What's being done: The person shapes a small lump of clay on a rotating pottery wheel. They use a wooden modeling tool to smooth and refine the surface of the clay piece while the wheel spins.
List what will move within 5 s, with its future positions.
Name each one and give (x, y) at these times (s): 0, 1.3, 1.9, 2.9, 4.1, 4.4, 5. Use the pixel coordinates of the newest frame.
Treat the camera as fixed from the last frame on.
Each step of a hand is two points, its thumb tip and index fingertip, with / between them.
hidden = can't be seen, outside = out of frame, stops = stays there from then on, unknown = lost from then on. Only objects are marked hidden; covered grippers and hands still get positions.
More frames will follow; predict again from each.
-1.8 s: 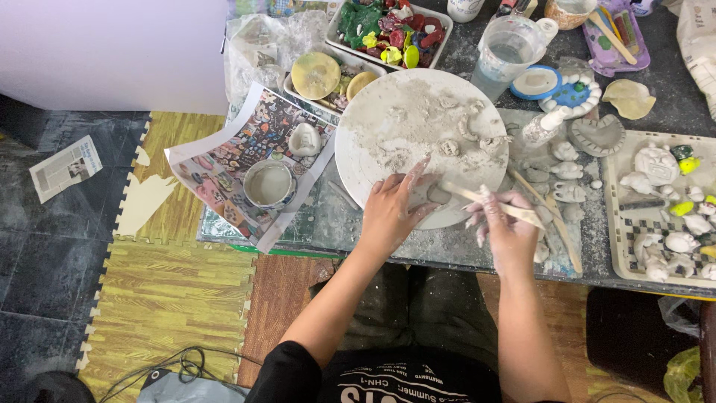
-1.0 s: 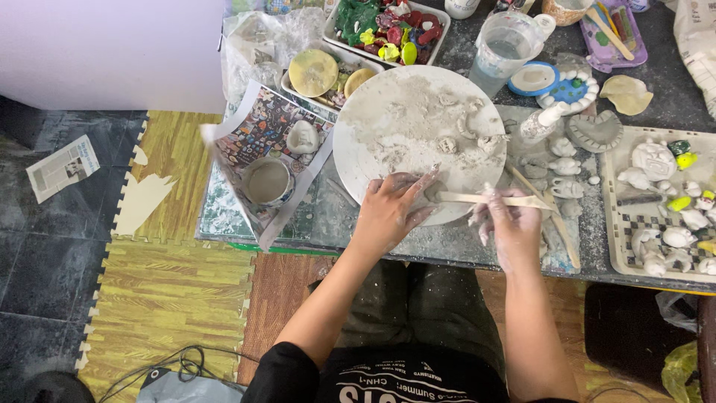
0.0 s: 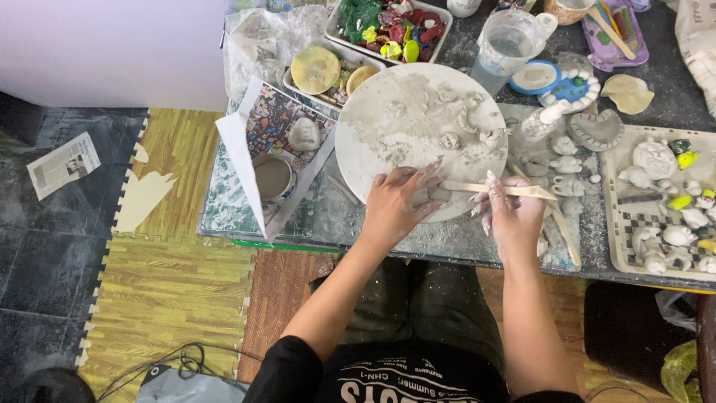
wooden modeling tool: (498, 189) (503, 199) (502, 200) (483, 208) (476, 201) stops
small gray clay lump: (439, 193) (435, 190) (431, 193) stops
left hand: (442, 206)/(436, 164) (434, 211)/(429, 173) (432, 210)/(430, 174) (420, 188)/(423, 165) (417, 191)/(426, 167) (419, 188)/(423, 169) (417, 190)/(422, 172)
right hand: (491, 183)/(489, 185) (498, 193)/(497, 195) (502, 192)/(503, 195) (478, 198)/(473, 207) (471, 194)/(469, 198) (474, 196)/(472, 198) (471, 201)/(468, 197)

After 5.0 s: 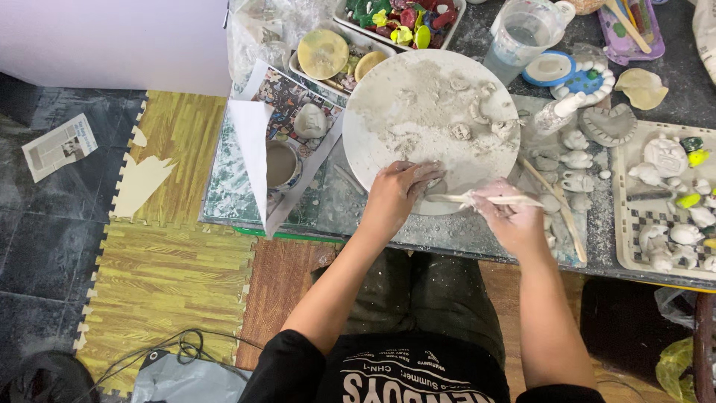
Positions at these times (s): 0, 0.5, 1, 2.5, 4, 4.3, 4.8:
wooden modeling tool: (484, 199) (503, 191) (501, 190) (506, 197) (480, 211) (495, 211) (483, 210)
left hand: (427, 183)/(433, 165) (429, 183)/(434, 166) (428, 182)/(434, 163) (429, 208)/(435, 162) (442, 211)/(428, 168) (442, 203)/(430, 160) (437, 201)/(414, 160)
right hand: (482, 195)/(479, 191) (492, 187)/(493, 188) (488, 188)/(491, 188) (493, 204)/(495, 198) (478, 205)/(485, 201) (492, 206)/(498, 202) (477, 204)/(483, 200)

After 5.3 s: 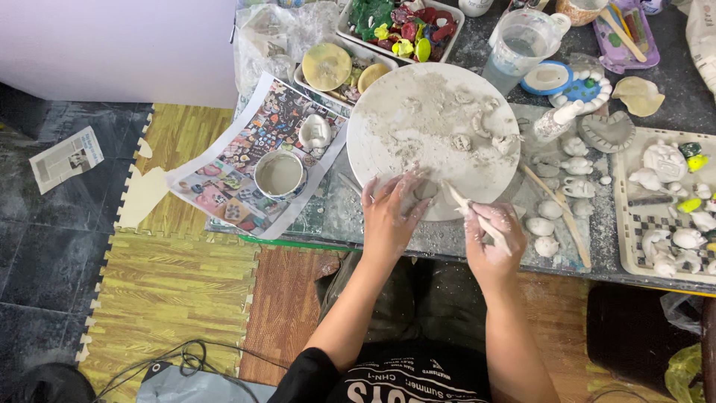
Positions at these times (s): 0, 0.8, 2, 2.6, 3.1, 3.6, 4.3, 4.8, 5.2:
wooden modeling tool: (479, 219) (480, 209) (468, 205) (466, 204) (477, 197) (479, 191) (483, 193) (471, 194) (473, 196)
small gray clay lump: (425, 190) (424, 192) (420, 187) (416, 189) (420, 191) (418, 190) (424, 194) (403, 183) (409, 184)
left hand: (428, 203)/(415, 175) (432, 204)/(420, 167) (420, 202)/(407, 171) (420, 205)/(408, 173) (424, 210)/(396, 159) (421, 209)/(396, 158) (425, 210)/(413, 166) (407, 205)/(390, 167) (412, 201)/(403, 167)
right hand: (470, 211)/(474, 206) (473, 206)/(478, 198) (463, 203)/(466, 194) (455, 201)/(460, 194) (470, 194)/(469, 191) (474, 185)/(474, 185) (482, 186)/(480, 188) (464, 191)/(462, 183) (466, 188)/(466, 187)

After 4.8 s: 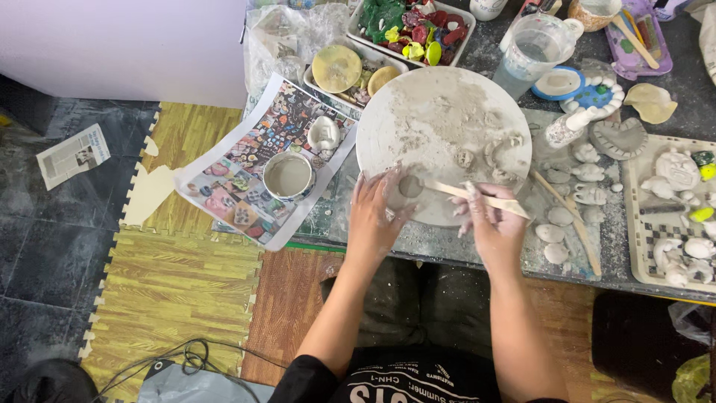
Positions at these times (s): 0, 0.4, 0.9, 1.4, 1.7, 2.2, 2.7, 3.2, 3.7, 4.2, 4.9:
wooden modeling tool: (479, 198) (481, 199) (482, 207) (516, 212) (488, 219) (487, 217) (496, 207) (479, 209) (474, 221) (457, 227) (473, 227)
small gray clay lump: (411, 186) (416, 187) (424, 195) (429, 202) (434, 201) (433, 192) stops
left hand: (414, 208)/(397, 169) (419, 204)/(411, 169) (428, 220)/(417, 176) (424, 221)/(420, 182) (433, 218)/(432, 179) (437, 207)/(430, 175) (429, 205)/(422, 170) (430, 202)/(420, 175) (431, 201)/(419, 174) (434, 201)/(423, 166) (427, 202)/(421, 170)
right hand: (472, 194)/(470, 186) (474, 192)/(474, 191) (477, 210)/(480, 201) (505, 219)/(508, 204) (482, 221)/(484, 208) (479, 216)/(480, 205) (490, 210)/(495, 197) (466, 210)/(466, 200) (461, 219)/(464, 213) (456, 223)/(458, 218) (467, 222)/(472, 217)

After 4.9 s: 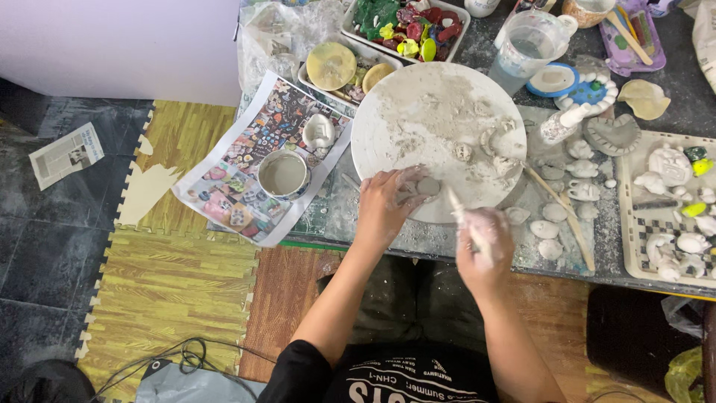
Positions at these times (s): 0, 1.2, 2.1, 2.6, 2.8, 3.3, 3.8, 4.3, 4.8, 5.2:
wooden modeling tool: (470, 225) (492, 207) (490, 211) (472, 227) (464, 228) (475, 224) (491, 211) (516, 194) (488, 213) (505, 209)
small gray clay lump: (428, 186) (435, 191) (433, 188) (432, 191) (432, 190) (430, 191) (431, 191) (431, 190) (445, 188) (451, 189)
left hand: (424, 201)/(418, 169) (425, 204)/(428, 170) (425, 183)/(426, 161) (430, 191)/(434, 165) (429, 190)/(433, 173) (429, 190)/(431, 174) (428, 189)/(432, 173) (430, 197)/(433, 171) (438, 201)/(437, 175) (448, 205)/(442, 173)
right hand: (464, 220)/(469, 215) (490, 206)/(490, 196) (481, 213)/(479, 206) (454, 227)/(459, 223) (451, 229)/(454, 224) (461, 228)/(461, 223) (481, 217)/(478, 212) (504, 199)/(506, 191) (480, 211)/(481, 200) (500, 213)/(504, 200)

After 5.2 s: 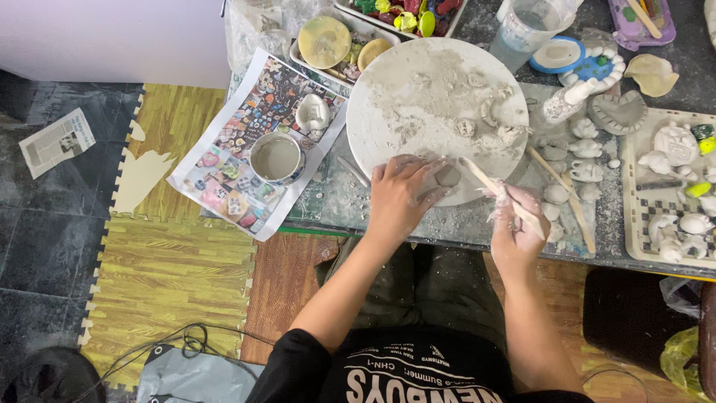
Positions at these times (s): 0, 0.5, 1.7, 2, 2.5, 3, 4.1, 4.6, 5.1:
wooden modeling tool: (503, 196) (480, 152) (476, 161) (476, 161) (476, 161) (476, 161) (467, 162) (503, 149) (526, 166)
small gray clay lump: (447, 176) (433, 173) (457, 186) (458, 186) (460, 182) (457, 187) (417, 172) (416, 170) (426, 167)
left hand: (445, 193)/(438, 159) (430, 176)/(424, 141) (448, 179)/(442, 178) (450, 179)/(444, 180) (449, 173)/(443, 175) (448, 186)/(439, 193) (414, 188)/(414, 174) (417, 186)/(402, 154) (431, 181)/(418, 150)
right hand: (498, 201)/(503, 186) (484, 161)/(492, 137) (469, 189)/(466, 183) (471, 183)/(459, 187) (477, 180)/(464, 178) (473, 181)/(459, 184) (475, 181)/(478, 159) (501, 161)/(514, 147) (521, 178)/(525, 156)

